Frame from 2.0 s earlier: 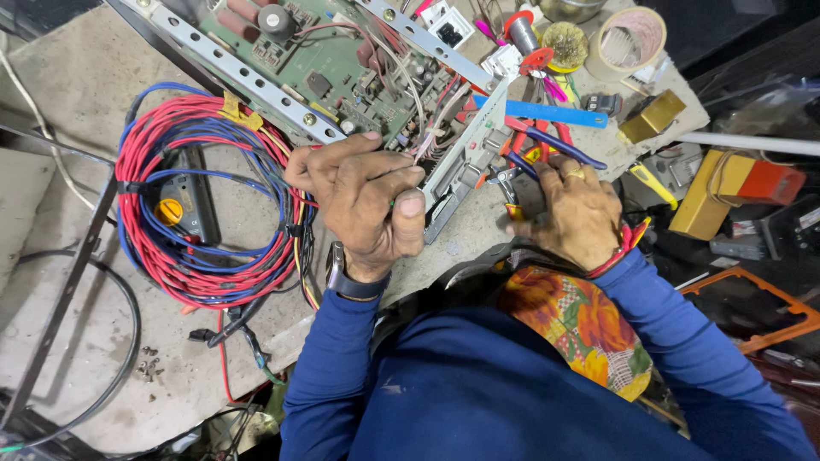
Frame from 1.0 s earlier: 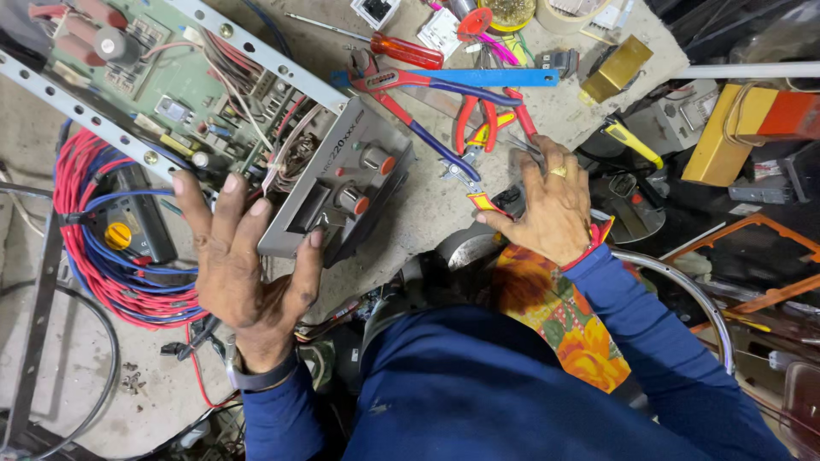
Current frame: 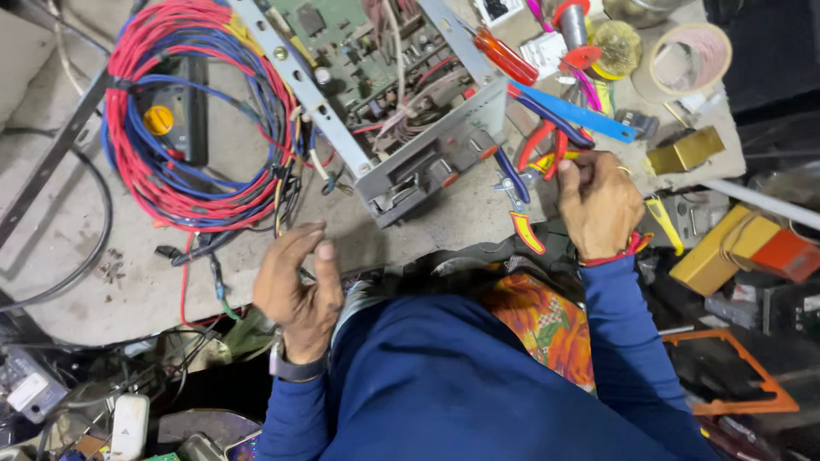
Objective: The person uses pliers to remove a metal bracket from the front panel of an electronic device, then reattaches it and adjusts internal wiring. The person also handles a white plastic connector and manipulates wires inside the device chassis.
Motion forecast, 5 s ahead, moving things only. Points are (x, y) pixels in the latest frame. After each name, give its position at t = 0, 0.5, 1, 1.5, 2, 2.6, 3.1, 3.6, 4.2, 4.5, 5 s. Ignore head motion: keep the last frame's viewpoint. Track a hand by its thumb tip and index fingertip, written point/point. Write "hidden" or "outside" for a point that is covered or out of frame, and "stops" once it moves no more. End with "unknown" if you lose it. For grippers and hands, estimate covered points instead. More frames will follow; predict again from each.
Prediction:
yellow and red handled cutting pliers: (516, 199) (516, 199) (570, 211) (521, 249) (433, 239) (427, 228) (429, 219) (422, 221) (424, 220) (412, 214) (408, 205)
left hand: (322, 240)/(314, 232) (357, 230)/(335, 224) (381, 237)/(370, 237) (471, 281)/(480, 248) (441, 258)/(442, 251) (403, 238)/(397, 218) (435, 246)/(434, 219) (446, 236)/(438, 226) (436, 239)/(434, 228) (436, 237)/(443, 235) (429, 221)/(421, 240)
right hand: (563, 163)/(580, 164) (536, 205)/(544, 151) (598, 180)/(604, 155) (596, 253)/(586, 237) (410, 296)/(492, 214) (425, 241)/(491, 209) (425, 235)/(489, 212) (426, 243)/(482, 209) (438, 244)/(474, 215) (438, 240)/(476, 210) (430, 232)/(482, 202)

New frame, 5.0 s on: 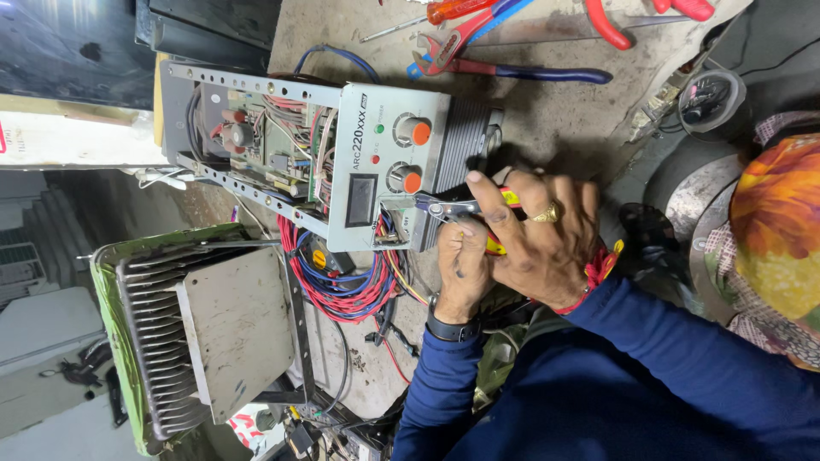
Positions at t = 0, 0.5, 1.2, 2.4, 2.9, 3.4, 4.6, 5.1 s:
yellow and red handled cutting pliers: (459, 213) (465, 212) (469, 195) (510, 196) (487, 183) (488, 185) (473, 198) (475, 177)
left hand: (474, 216)/(496, 232) (518, 254)/(523, 185) (514, 233)/(519, 130) (449, 257)/(452, 260) (390, 251)/(357, 248) (396, 244)/(371, 247) (435, 221)/(418, 227) (452, 196)/(447, 200)
right hand: (467, 230)/(474, 175) (490, 203)/(474, 179) (485, 194)/(466, 157) (530, 231)/(514, 217) (493, 166)/(502, 194) (478, 157)/(496, 193) (482, 193)/(477, 214) (503, 162)/(497, 193)

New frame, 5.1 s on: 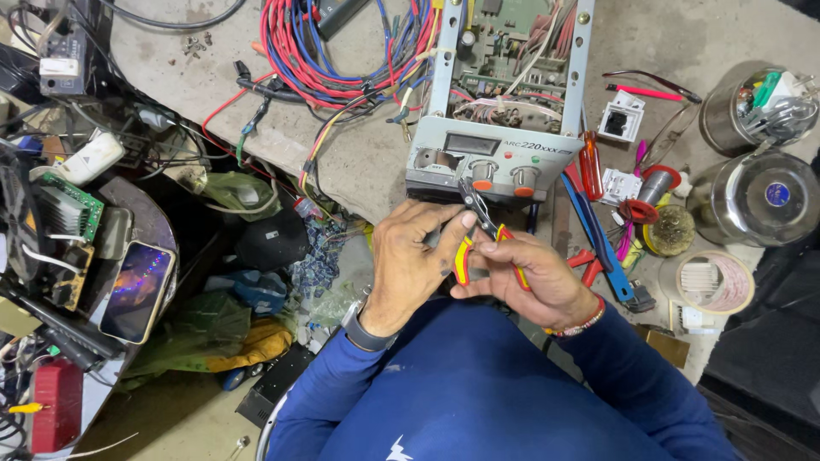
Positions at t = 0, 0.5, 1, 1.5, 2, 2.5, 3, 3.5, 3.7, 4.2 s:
yellow and red handled cutting pliers: (482, 227) (475, 221) (483, 218) (472, 216) (473, 209) (473, 215) (474, 211) (475, 219) (472, 212) (476, 211)
left hand: (472, 217)/(463, 207) (465, 209)/(460, 201) (467, 220)/(463, 198) (456, 239)/(454, 192) (495, 224)/(490, 211) (495, 219)/(489, 216) (502, 214)/(484, 231) (470, 214)/(461, 208) (480, 221)/(462, 220) (485, 213)/(460, 232)
right hand: (492, 245)/(463, 237) (491, 231)/(456, 230) (491, 250)/(458, 230) (463, 254)/(448, 242) (461, 258)/(452, 246) (486, 250)/(450, 230) (468, 254)/(457, 235) (469, 251)/(438, 224) (487, 246)/(449, 226) (485, 251)/(476, 242)

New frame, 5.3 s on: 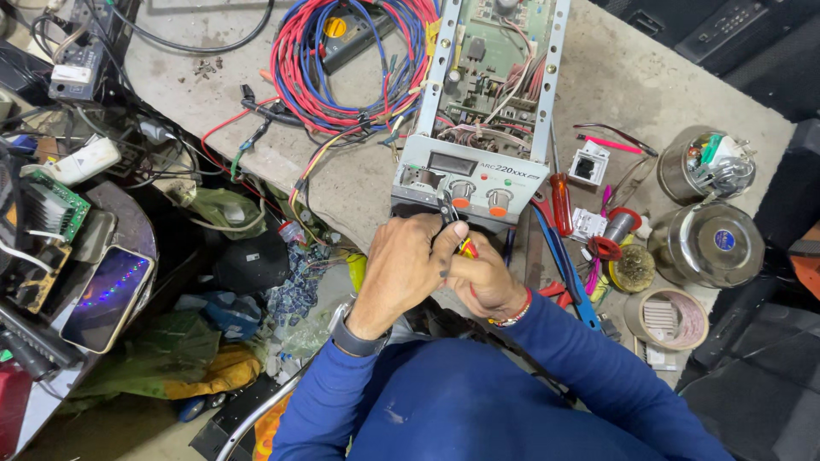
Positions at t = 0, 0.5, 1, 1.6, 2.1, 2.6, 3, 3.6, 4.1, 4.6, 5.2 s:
yellow and red handled cutting pliers: (456, 228) (451, 231) (451, 226) (452, 228) (455, 229) (457, 230) (457, 228) (451, 224) (456, 231) (442, 228) (431, 224)
left hand: (463, 224)/(435, 251) (457, 220)/(433, 240) (458, 219)/(437, 242) (455, 228)/(435, 215) (458, 220)/(439, 216) (457, 220)/(435, 234) (458, 223)/(435, 219) (457, 226)/(434, 210) (451, 218)/(438, 213) (420, 205)/(414, 195) (402, 198)/(389, 163)
right hand: (442, 263)/(438, 256) (447, 275)/(427, 249) (434, 255)/(427, 238) (445, 264)/(430, 240) (435, 258)/(433, 246) (430, 250)/(427, 243) (449, 270)/(430, 242) (434, 254)/(427, 251) (426, 243)/(418, 222) (423, 248)/(408, 229) (405, 234)/(401, 236)

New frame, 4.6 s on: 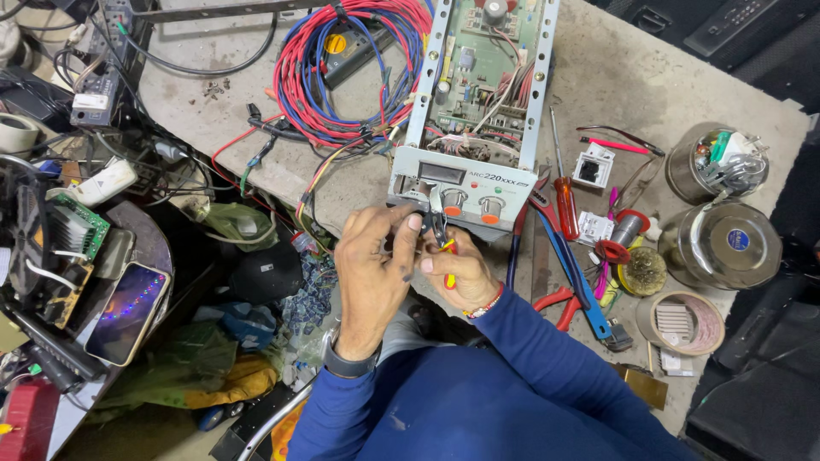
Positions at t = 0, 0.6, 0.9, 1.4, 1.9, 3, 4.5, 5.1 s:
yellow and red handled cutting pliers: (441, 239) (431, 235) (428, 231) (457, 251) (442, 246) stops
left hand: (416, 219)/(410, 209) (398, 212)/(385, 178) (438, 230)/(411, 215) (453, 224)/(427, 238) (440, 220)/(416, 219) (427, 191)/(387, 149) stops
right hand: (422, 260)/(407, 241) (406, 246)/(401, 248) (405, 254)/(396, 236) (444, 268)/(432, 247) (431, 268)/(417, 252) (406, 252)/(400, 233) (410, 251)/(407, 239) (413, 261)/(400, 240)

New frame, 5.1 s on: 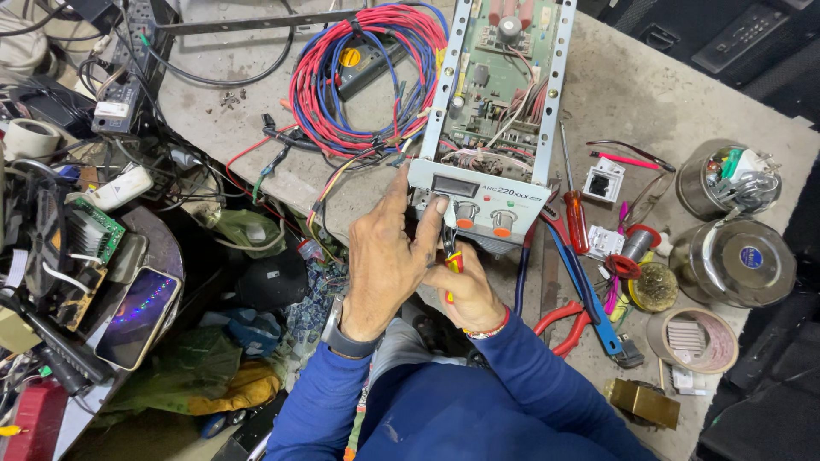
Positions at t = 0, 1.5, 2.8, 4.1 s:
left hand: (439, 201)/(407, 158) (447, 207)/(415, 165) (457, 244)/(457, 215) (431, 230)/(424, 207)
right hand: (424, 271)/(412, 249) (415, 255)/(415, 250) (434, 244)/(414, 236) (432, 257)/(415, 246)

